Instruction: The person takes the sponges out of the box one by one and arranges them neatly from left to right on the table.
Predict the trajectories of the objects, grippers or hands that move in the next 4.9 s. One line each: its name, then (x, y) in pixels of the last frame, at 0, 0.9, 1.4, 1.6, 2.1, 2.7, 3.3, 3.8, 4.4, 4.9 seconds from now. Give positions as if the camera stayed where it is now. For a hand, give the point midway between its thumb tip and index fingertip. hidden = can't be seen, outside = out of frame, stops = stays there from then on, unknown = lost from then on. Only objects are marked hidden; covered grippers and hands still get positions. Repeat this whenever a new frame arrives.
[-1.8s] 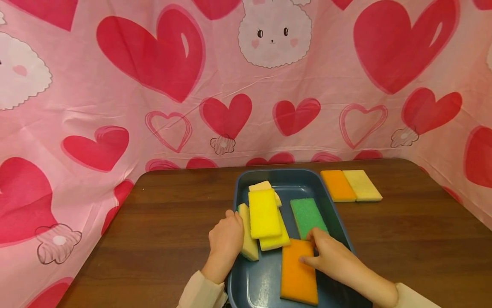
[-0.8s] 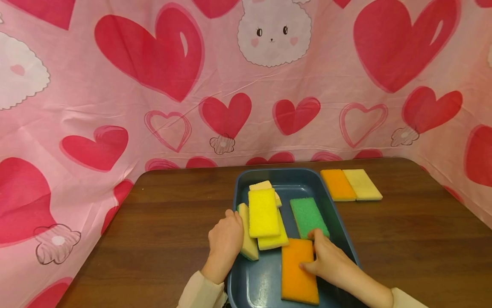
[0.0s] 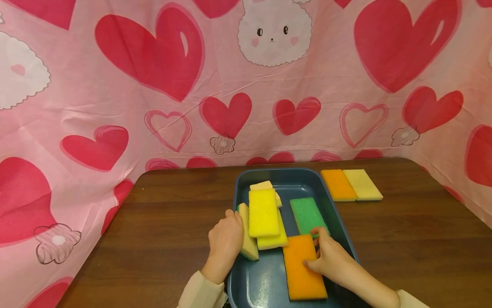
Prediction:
orange sponge: (304, 267) (311, 268) (320, 258) (322, 251) (332, 237) (345, 224) (356, 218) (364, 215) stops
right hand: (307, 250) (313, 250) (323, 237) (327, 231) (338, 220) (355, 208) (369, 203) (376, 201) (382, 201) (381, 204)

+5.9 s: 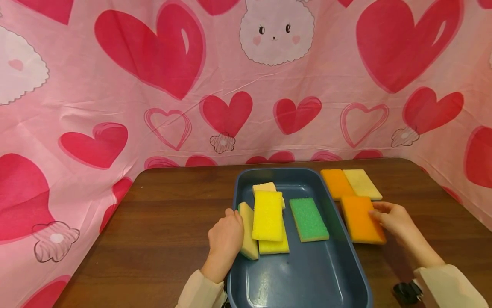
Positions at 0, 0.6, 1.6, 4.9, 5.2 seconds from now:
right hand: (376, 210) (373, 211) (372, 213) (366, 205) (362, 195)

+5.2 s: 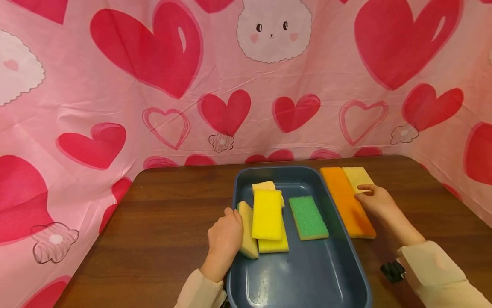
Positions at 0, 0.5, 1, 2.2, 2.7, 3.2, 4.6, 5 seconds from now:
right hand: (361, 193) (339, 182) (318, 184) (287, 200) (285, 207) (283, 208) (279, 216) (278, 215)

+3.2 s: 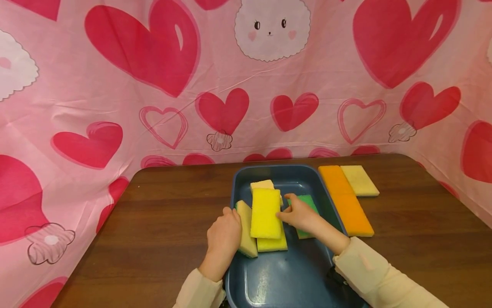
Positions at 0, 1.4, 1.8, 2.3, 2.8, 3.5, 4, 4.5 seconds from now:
flat bright yellow sponge: (266, 213) (266, 213) (264, 213) (269, 207) (277, 201) (288, 195) (299, 190) (313, 188)
right hand: (282, 208) (277, 215) (276, 214) (280, 208) (289, 201) (300, 191) (312, 185) (330, 182)

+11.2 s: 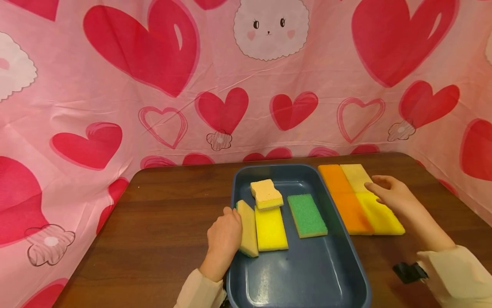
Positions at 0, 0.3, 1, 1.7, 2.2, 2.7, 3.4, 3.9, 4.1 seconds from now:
right hand: (375, 181) (358, 173) (309, 171) (281, 183) (279, 190) (279, 194) (280, 198) stops

